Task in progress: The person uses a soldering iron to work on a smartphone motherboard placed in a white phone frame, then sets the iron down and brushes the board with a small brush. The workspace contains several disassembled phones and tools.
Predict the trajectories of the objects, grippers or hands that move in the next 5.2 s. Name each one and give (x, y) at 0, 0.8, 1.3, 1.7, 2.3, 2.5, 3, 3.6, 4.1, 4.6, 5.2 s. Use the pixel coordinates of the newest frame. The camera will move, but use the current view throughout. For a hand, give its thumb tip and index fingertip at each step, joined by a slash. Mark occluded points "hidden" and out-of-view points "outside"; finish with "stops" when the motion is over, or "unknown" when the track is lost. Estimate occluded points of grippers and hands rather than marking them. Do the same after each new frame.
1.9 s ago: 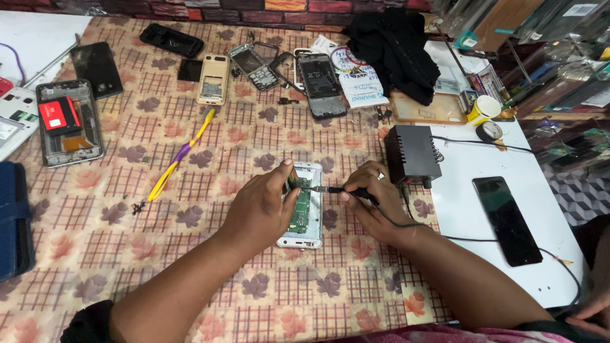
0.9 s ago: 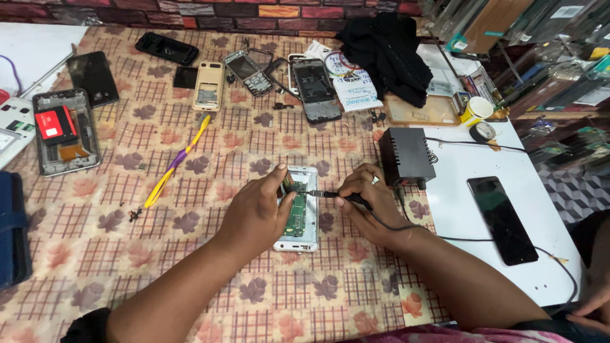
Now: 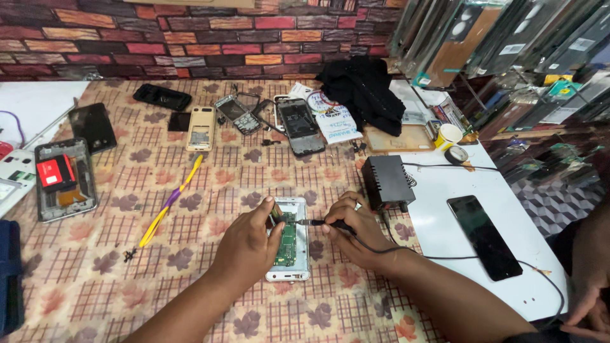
right hand: (324, 229)/(332, 220) (324, 229)/(331, 222) (323, 229)/(330, 223) (324, 231)/(330, 224) (328, 226)/(334, 219) (331, 224)/(338, 218) (329, 226)/(335, 220) (327, 228)/(333, 221) (325, 241)/(326, 234) (328, 224)/(334, 220) (326, 227)/(333, 220)

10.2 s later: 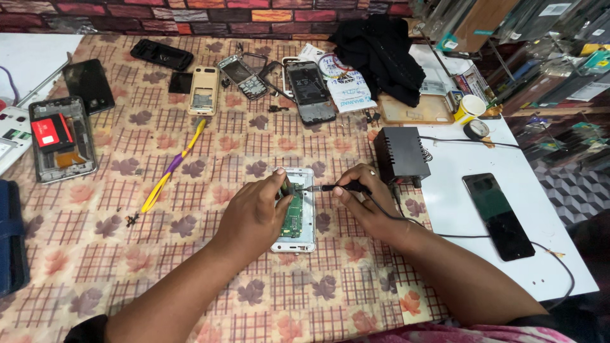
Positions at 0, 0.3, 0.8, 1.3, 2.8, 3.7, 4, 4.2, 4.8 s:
right hand: (338, 191)/(344, 184) (335, 197)/(343, 189) (334, 200)/(342, 191) (334, 200)/(341, 191) (336, 199)/(343, 193) (334, 199)/(342, 191) (334, 200)/(342, 192) (335, 201)/(342, 191) (336, 206)/(342, 195)

